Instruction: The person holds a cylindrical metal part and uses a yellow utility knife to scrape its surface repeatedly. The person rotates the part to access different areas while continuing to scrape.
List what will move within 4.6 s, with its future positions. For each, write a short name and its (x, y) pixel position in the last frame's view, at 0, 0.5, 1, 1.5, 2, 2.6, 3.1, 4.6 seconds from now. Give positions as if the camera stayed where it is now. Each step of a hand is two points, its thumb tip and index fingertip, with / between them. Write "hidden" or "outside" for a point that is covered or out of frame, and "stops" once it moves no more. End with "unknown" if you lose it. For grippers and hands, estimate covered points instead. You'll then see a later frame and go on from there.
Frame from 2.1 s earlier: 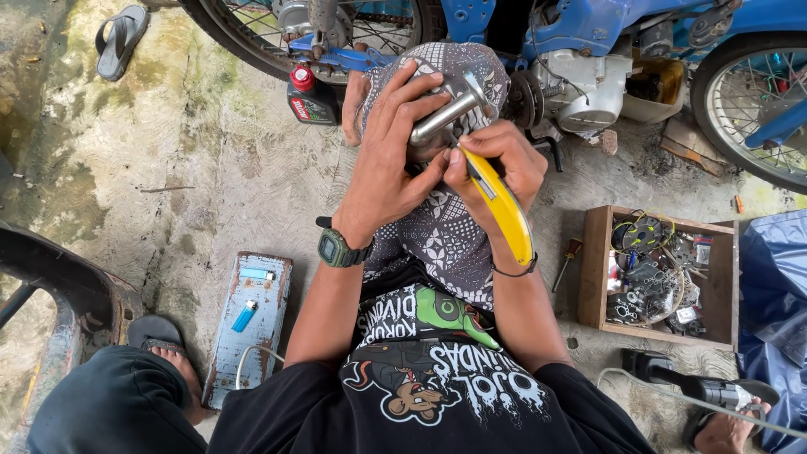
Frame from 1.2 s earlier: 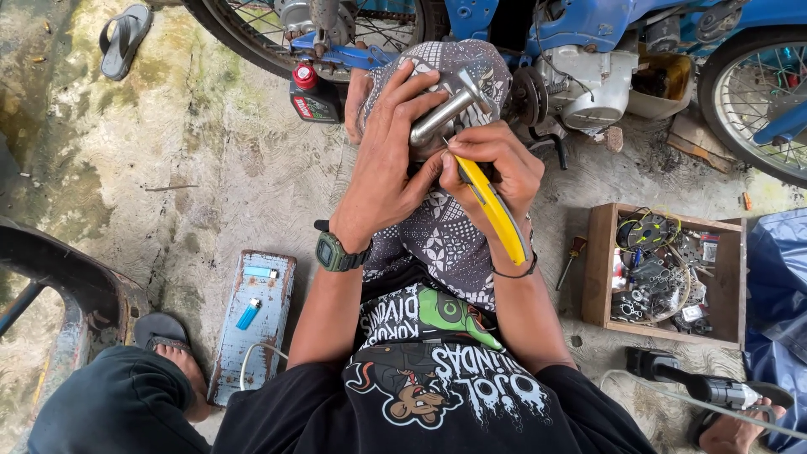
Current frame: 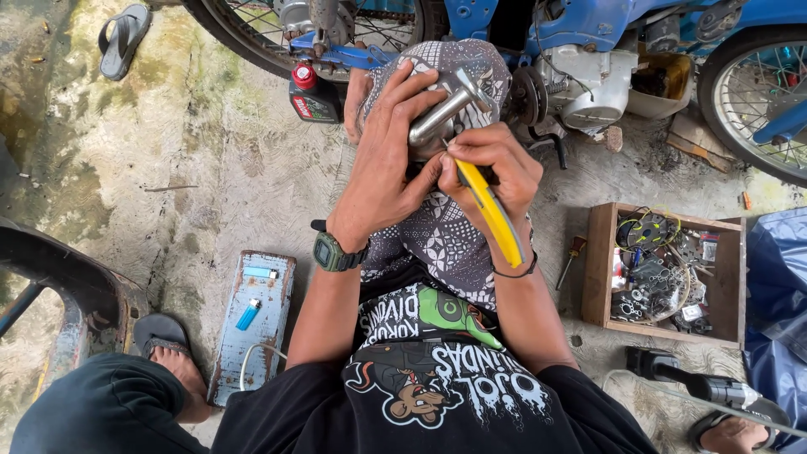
silver metal pipe part with round base: (441, 112) (441, 112) (436, 110) (445, 107) (451, 120) (439, 131) (442, 139) (447, 142)
yellow utility knife: (488, 208) (488, 214) (493, 212) (503, 213) (515, 239) (508, 251) (523, 250) (530, 253)
left hand: (450, 152)/(443, 93) (451, 154)/(444, 92) (435, 170)/(436, 83) (441, 185)/(440, 88) (440, 203)/(443, 112) (432, 208)/(432, 128) (434, 220)/(433, 135) (434, 214)/(443, 135)
right hand: (441, 152)/(452, 153) (441, 163)/(450, 163) (447, 159)/(454, 161) (459, 162)/(469, 163) (465, 185)/(474, 184) (455, 194)/(472, 203) (466, 190)/(482, 198) (462, 209)/(480, 207)

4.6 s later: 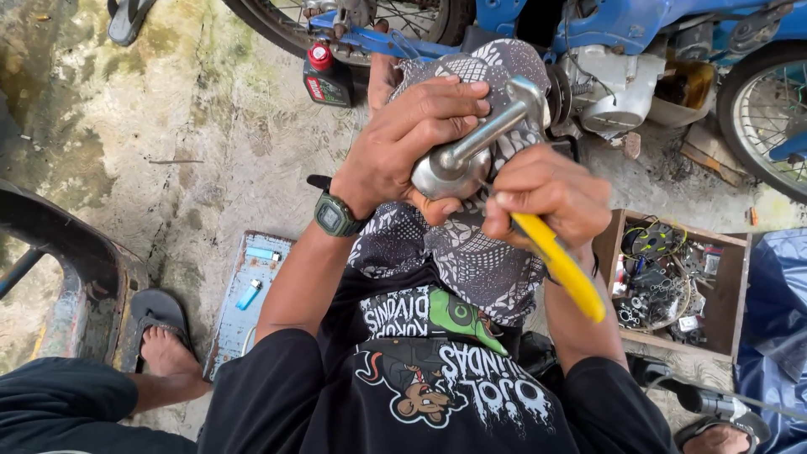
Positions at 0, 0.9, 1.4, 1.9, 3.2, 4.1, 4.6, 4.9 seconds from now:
yellow utility knife: (555, 261) (568, 253) (569, 253) (564, 266) (561, 268) (571, 254) (559, 268) (570, 257)
right hand: (488, 211)/(505, 209) (493, 193)/(516, 206) (495, 187)/(517, 198) (483, 206)/(507, 209) (481, 212)/(504, 211) (500, 177)/(522, 193) (485, 208)/(507, 207) (496, 190)/(524, 202)

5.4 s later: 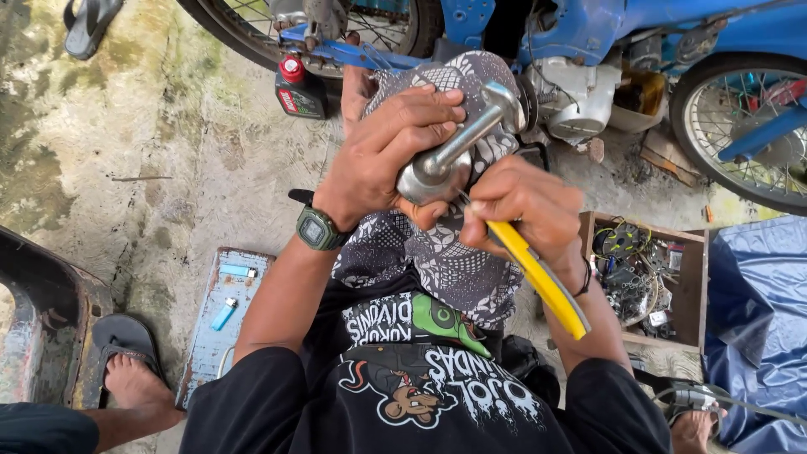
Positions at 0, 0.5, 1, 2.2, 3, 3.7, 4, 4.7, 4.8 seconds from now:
yellow utility knife: (535, 274) (546, 263) (539, 267) (549, 254) (549, 255) (539, 264) (546, 260) (536, 264) (543, 257)
right hand: (461, 208)/(485, 221) (470, 211)/(492, 218) (469, 209)/(491, 215) (473, 189)/(497, 201) (475, 190)/(494, 211) (464, 194)/(488, 209) (465, 200)/(487, 213) (467, 188)/(484, 199) (466, 188)/(481, 202)

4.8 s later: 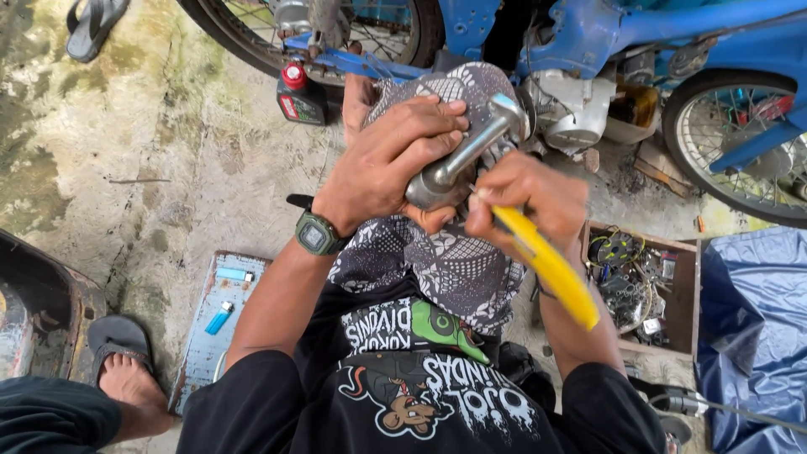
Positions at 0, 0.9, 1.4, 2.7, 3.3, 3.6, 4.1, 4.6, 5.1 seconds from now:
yellow utility knife: (543, 262) (542, 250) (540, 255) (543, 256) (542, 253) (547, 247) (540, 256) (542, 249) (546, 241)
left hand: (449, 236)/(456, 141) (459, 227)/(456, 142) (459, 224)/(458, 140) (461, 217)/(459, 143) (459, 222)/(458, 143) (462, 218)/(458, 141) (459, 221)/(461, 141) (464, 206)/(455, 147) (468, 208)/(458, 146)
right hand: (470, 195)/(484, 209) (477, 178)/(491, 188) (471, 186)/(486, 198) (472, 193)/(490, 200) (477, 192)/(489, 202) (477, 176)/(496, 188) (471, 191)/(487, 199) (482, 181)/(490, 191) (487, 170)/(504, 181)

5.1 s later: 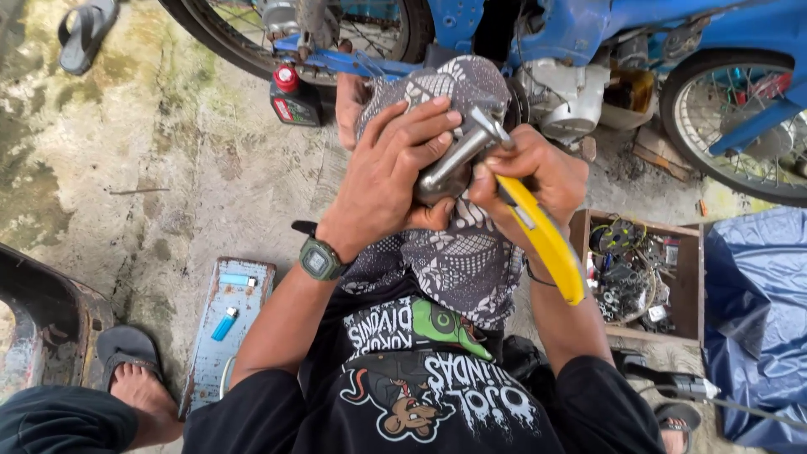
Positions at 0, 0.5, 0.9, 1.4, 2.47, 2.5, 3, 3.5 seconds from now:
silver metal pipe part with round base: (455, 155) (452, 152) (451, 156) (456, 138) (463, 129) (462, 130) (460, 129) (453, 126)
yellow utility knife: (540, 235) (569, 244) (551, 238) (514, 234) (504, 216) (500, 222) (497, 221) (497, 214)
left hand: (461, 205)/(448, 143) (464, 159)/(440, 147) (463, 190)/(447, 149) (462, 184)/(463, 121) (448, 120)/(463, 123) (448, 120)/(462, 123) (441, 120)/(459, 122) (434, 116)/(453, 117)
right hand: (478, 166)/(495, 177) (543, 202)/(533, 197) (508, 179)/(530, 191) (480, 197)/(496, 189) (473, 169)/(482, 176) (471, 171)/(480, 178) (464, 175)/(476, 180) (459, 168)/(473, 178)

